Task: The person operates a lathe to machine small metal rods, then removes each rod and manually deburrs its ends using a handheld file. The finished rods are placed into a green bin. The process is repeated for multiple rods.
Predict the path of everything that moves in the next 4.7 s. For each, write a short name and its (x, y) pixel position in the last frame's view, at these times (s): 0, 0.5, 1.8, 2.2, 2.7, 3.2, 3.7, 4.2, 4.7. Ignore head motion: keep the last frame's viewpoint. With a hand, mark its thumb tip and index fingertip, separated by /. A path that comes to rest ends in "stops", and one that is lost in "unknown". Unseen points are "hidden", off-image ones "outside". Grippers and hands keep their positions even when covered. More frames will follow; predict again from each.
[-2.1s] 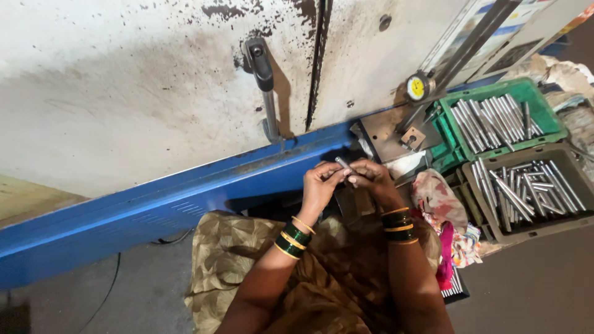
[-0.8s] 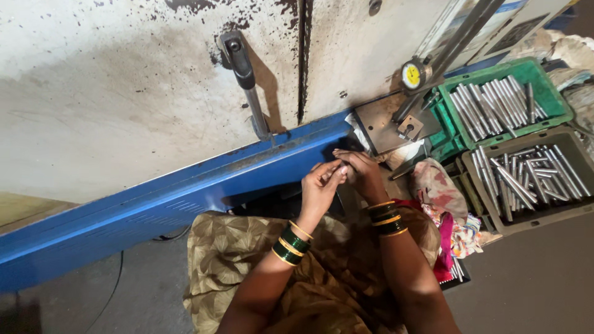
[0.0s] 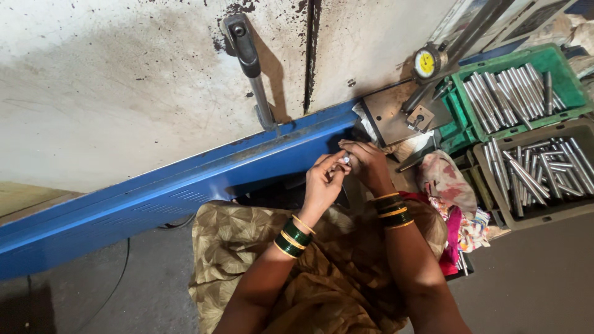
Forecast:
small steel rod: (346, 161) (349, 159) (339, 157) (339, 155) (358, 146) (347, 153) (350, 151) (394, 146) (438, 131)
left hand: (340, 167)/(345, 151) (346, 167)/(346, 150) (335, 160)/(340, 152) (332, 159)/(338, 151) (327, 154)/(343, 155) (334, 157)/(355, 157) (341, 160)/(354, 157) (379, 185)/(389, 176) (392, 191)/(402, 190)
right hand: (350, 154)/(343, 145) (342, 160)/(340, 147) (345, 157)/(335, 146) (341, 159)/(337, 152) (359, 140)/(358, 146) (351, 149)/(342, 154) (350, 145)/(346, 155) (395, 137)/(383, 136) (440, 137)/(429, 132)

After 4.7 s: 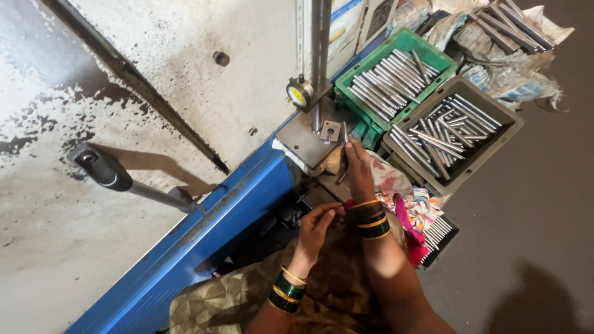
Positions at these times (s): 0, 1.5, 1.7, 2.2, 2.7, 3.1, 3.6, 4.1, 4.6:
small steel rod: (345, 141) (407, 92) hidden hidden hidden hidden hidden hidden hidden
small steel rod: hidden hidden hidden hidden hidden hidden (445, 127) (424, 126) (279, 179)
left hand: (332, 212)/(340, 206) (376, 192)/(383, 189) (384, 191)/(390, 189) (382, 190)/(392, 191) (378, 191)/(389, 192) (389, 194)/(395, 192) (402, 183)/(410, 181) (387, 175)/(400, 173) (259, 180)/(269, 172)
right hand: (348, 146)/(340, 144) (413, 98)/(406, 87) (415, 99)/(408, 89) (425, 88)/(437, 81) (412, 94)/(428, 81) (428, 146)/(429, 137) (441, 138)/(448, 128) (435, 117)/(446, 102) (297, 184)/(289, 168)

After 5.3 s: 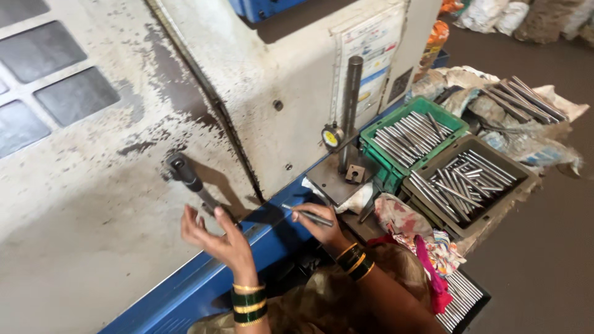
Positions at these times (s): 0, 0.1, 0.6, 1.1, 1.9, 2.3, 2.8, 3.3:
small steel rod: (308, 215) (307, 214) (286, 219) (287, 205) (293, 187) (293, 191) (321, 188) (333, 178)
left hand: (219, 209)/(190, 205) (221, 201)/(202, 196) (218, 194)/(223, 200) (215, 195)/(214, 196) stops
right hand: (296, 217)/(293, 212) (294, 216)/(292, 209) (276, 223)/(273, 211) (278, 205)/(275, 196) (287, 187)/(284, 178) (285, 191)/(283, 182) (309, 180)/(310, 184) (319, 171)/(328, 182)

